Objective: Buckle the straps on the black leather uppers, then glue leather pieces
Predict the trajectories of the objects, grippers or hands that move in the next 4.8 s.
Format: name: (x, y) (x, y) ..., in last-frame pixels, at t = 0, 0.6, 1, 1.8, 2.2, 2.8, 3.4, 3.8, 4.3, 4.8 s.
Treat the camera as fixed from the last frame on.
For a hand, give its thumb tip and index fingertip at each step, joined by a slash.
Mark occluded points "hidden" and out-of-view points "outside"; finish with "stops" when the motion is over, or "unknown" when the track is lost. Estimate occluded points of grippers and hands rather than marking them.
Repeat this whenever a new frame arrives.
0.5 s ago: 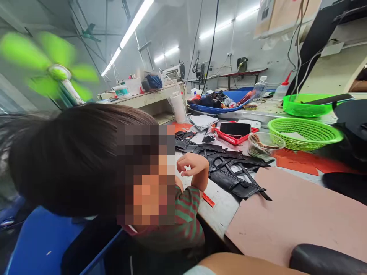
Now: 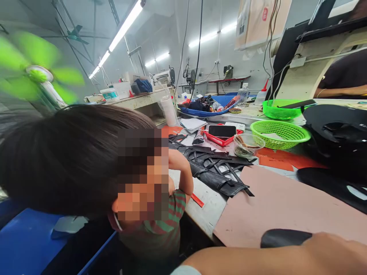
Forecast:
black leather upper with crossed straps: (308, 242) (309, 225) (319, 237) (340, 251) (337, 247) (346, 250) (350, 253) (358, 249) (352, 243) outside

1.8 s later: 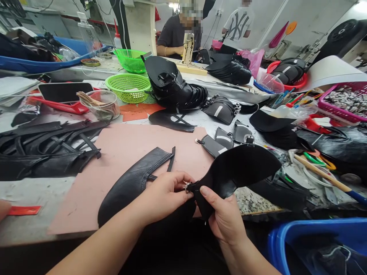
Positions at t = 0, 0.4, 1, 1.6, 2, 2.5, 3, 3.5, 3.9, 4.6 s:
black leather upper with crossed straps: (132, 187) (131, 186) (130, 186) (131, 187) (135, 180) (135, 177) (146, 169) (153, 164) (156, 164) (151, 198)
black leather heel piece with buckles: (236, 170) (237, 169) (238, 165) (226, 166) (224, 157) (220, 155) (215, 183) (198, 211) (173, 251) outside
left hand: (195, 195)/(198, 190) (193, 194)/(198, 191) (196, 189)/(196, 188) (198, 175)/(194, 182) (202, 176)/(198, 173) (198, 175)/(194, 177) (205, 191)/(205, 200) (190, 255)/(197, 241) (163, 257)/(172, 264) outside/(118, 271)
right hand: (202, 186)/(206, 174) (200, 185)/(205, 175) (200, 182)/(203, 168) (198, 192)/(199, 173) (200, 184)/(202, 163) (198, 190)/(195, 172) (188, 213)/(182, 207) (205, 172)/(193, 175) (191, 188)/(180, 193) (164, 236)/(140, 243)

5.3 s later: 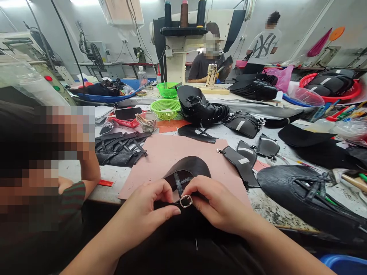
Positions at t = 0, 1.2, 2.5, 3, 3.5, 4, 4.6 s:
black leather upper with crossed straps: (186, 173) (186, 174) (190, 175) (198, 182) (218, 188) stops
black leather heel piece with buckles: (189, 222) (189, 224) (192, 214) (220, 230) (242, 236) (243, 234) (238, 230)
left hand: (177, 206)/(168, 206) (179, 212)/(183, 192) (185, 201)/(188, 207) (214, 222)/(209, 231) (229, 230)/(226, 244) (237, 233)/(229, 237) (239, 230)/(237, 217)
right hand: (194, 198)/(185, 201) (195, 198)/(186, 201) (199, 211)/(204, 209) (222, 227)/(231, 230) (248, 232)/(254, 231) (244, 229)/(250, 224) (246, 225)/(261, 223)

